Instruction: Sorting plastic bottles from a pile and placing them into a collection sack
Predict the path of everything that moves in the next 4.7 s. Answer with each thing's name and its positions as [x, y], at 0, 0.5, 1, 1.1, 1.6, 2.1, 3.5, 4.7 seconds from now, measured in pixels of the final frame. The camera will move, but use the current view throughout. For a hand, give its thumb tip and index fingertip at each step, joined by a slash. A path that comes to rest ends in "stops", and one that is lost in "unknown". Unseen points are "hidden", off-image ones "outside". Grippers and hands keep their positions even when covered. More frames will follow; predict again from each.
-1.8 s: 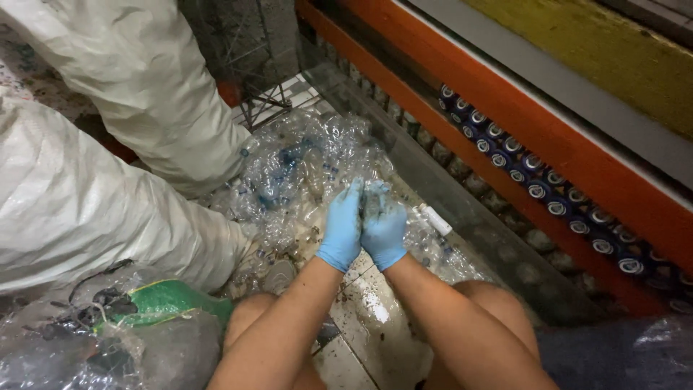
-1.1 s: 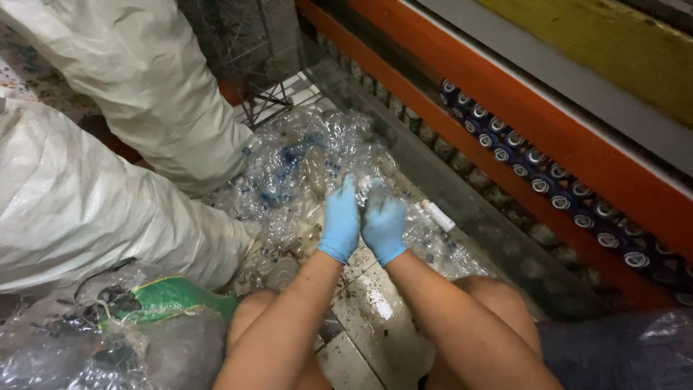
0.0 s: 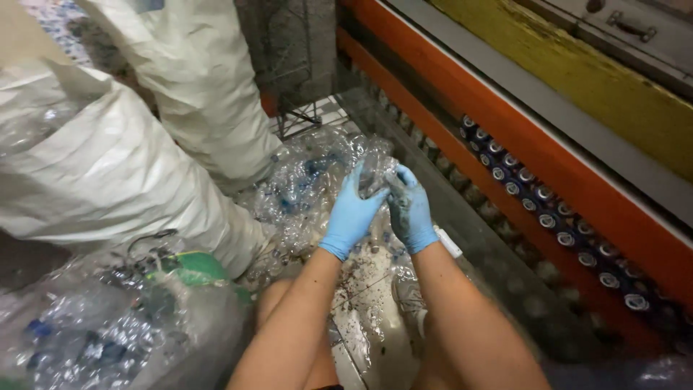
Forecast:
clear crushed plastic bottle: [376, 173] [222, 268] [54, 333] hidden hidden hidden hidden hidden
left hand: [387, 193]/[364, 162] [243, 277]/[191, 222] [117, 339]/[97, 314] [121, 349]/[111, 317] [97, 360]/[54, 312] [176, 288]/[170, 252] [318, 262]/[309, 256] [373, 179]/[373, 165]
right hand: [389, 189]/[389, 171] [401, 181]/[387, 184] [399, 194]/[389, 200] [399, 197]/[389, 202] [407, 205]/[398, 210] [395, 193]/[388, 194] [392, 197]/[389, 195] [382, 187]/[372, 180]

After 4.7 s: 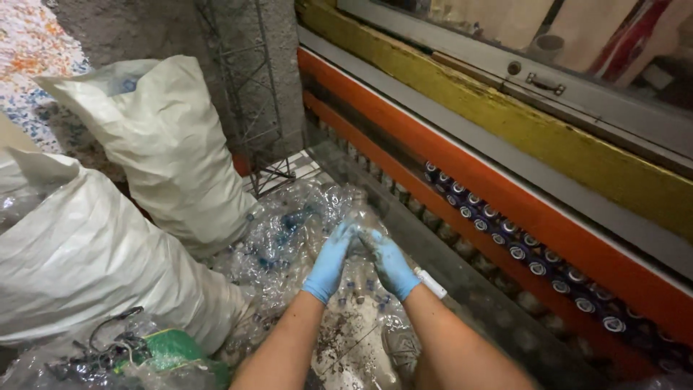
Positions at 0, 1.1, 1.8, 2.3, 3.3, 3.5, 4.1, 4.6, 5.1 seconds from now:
clear brownish plastic bottle: [358, 220] [357, 223] [359, 218] [354, 225] [354, 217] [360, 215] [355, 205] [358, 211] [352, 215]
left hand: [352, 232]/[350, 218] [355, 221]/[352, 216] [362, 224]/[361, 225] [356, 227]/[353, 229] [349, 229]/[343, 223] [357, 221]/[355, 223] [353, 217]/[356, 217] [360, 223]/[361, 221] [352, 225]/[353, 225]
right hand: [361, 238]/[351, 232] [361, 236]/[356, 230] [366, 225]/[362, 222] [360, 229]/[356, 229] [343, 230]/[344, 225] [353, 228]/[351, 223] [357, 230]/[347, 221] [349, 231]/[347, 220] [352, 222]/[349, 223]

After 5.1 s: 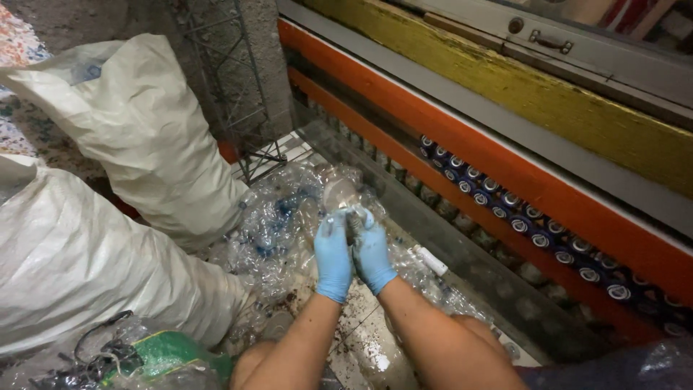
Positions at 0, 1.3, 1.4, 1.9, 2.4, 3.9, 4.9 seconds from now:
clear brownish plastic bottle: [342, 202] [348, 220] [350, 227] [344, 224] [325, 227] [373, 235] [353, 259]
left hand: [342, 212]/[344, 213] [358, 220]/[358, 212] [359, 223]/[360, 216] [355, 219]/[350, 220] [331, 214]/[328, 214] [385, 244]/[380, 209] [341, 220]/[361, 214]
right hand: [342, 209]/[339, 210] [355, 219]/[356, 220] [354, 220]/[353, 221] [350, 217]/[348, 224] [327, 223]/[327, 207] [378, 220]/[373, 206] [358, 247]/[357, 218]

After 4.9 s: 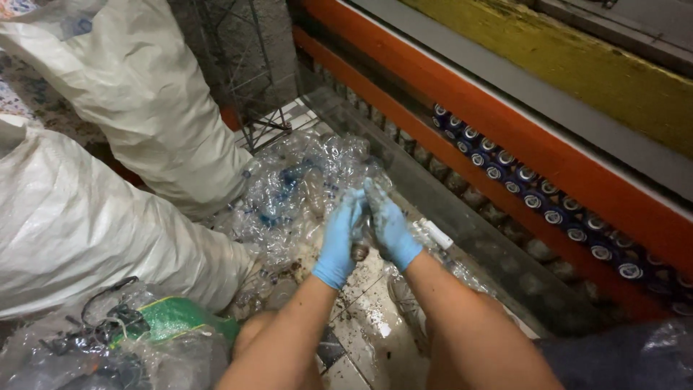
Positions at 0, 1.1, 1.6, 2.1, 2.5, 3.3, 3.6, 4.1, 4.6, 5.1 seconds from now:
clear brownish plastic bottle: [362, 230] [372, 228] [375, 195] [330, 208] [132, 300] [97, 360] [85, 379] stops
left hand: [351, 189]/[371, 183] [383, 203]/[383, 185] [357, 195]/[368, 179] [347, 225]/[329, 189] [152, 312]/[115, 277] [103, 370]/[72, 334] [241, 290]/[228, 271] [270, 281]/[270, 283] [259, 308]/[255, 311] [255, 305]/[258, 307]
right hand: [366, 217]/[365, 187] [378, 195]/[369, 184] [415, 171]/[393, 195] [406, 169]/[382, 186] [395, 186]/[388, 196] [402, 205]/[399, 222] [387, 217]/[386, 222] [397, 239]/[393, 241] [375, 218]/[368, 225] [352, 223]/[354, 230]

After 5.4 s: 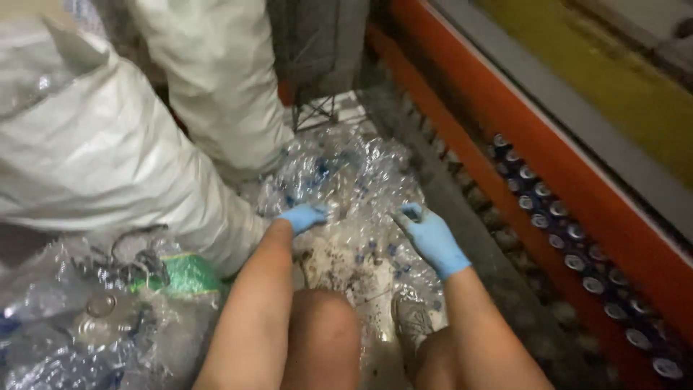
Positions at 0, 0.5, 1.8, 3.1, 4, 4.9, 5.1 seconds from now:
clear plastic bottle with red neck ring: [336, 208] [428, 207] [430, 182] [385, 198] [419, 184] [374, 205] [372, 198]
left hand: [327, 220]/[325, 218] [431, 236]/[429, 223] [428, 197]/[422, 193] [394, 169]/[386, 166] [429, 200]/[433, 200] [362, 161]/[369, 176] [363, 155]/[374, 169]
right hand: [394, 215]/[395, 211] [427, 194]/[428, 193] [427, 198]/[423, 197] [376, 221]/[375, 223] [418, 206]/[412, 216] [380, 226]/[383, 238] [380, 229]/[376, 238]

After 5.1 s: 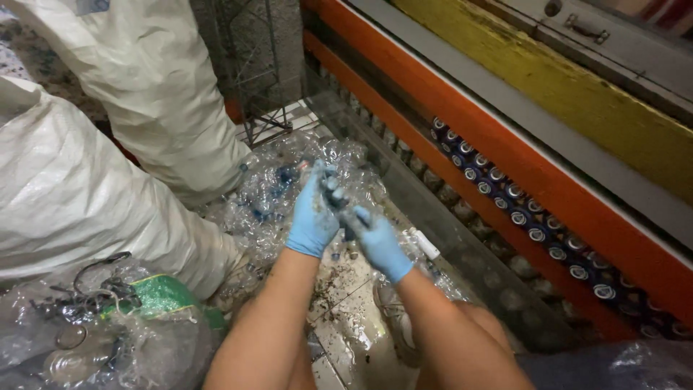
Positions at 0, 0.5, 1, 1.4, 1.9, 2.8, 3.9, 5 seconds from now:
clear plastic bottle with red neck ring: [334, 197] [351, 201] [360, 192] [350, 203] [353, 199] [359, 207] [377, 205] [395, 216]
left hand: [318, 159]/[331, 170] [356, 165]/[367, 182] [355, 169]/[345, 169] [351, 174]/[347, 185] [351, 173]/[346, 181] [373, 181]/[366, 182] [386, 205]/[382, 190] [408, 220]/[408, 203]
right hand: [346, 224]/[344, 233] [358, 206]/[354, 216] [352, 215]/[357, 216] [341, 221]/[346, 228] [352, 216]/[352, 227] [355, 211]/[348, 221] [370, 210]/[361, 213] [382, 207]/[374, 210]

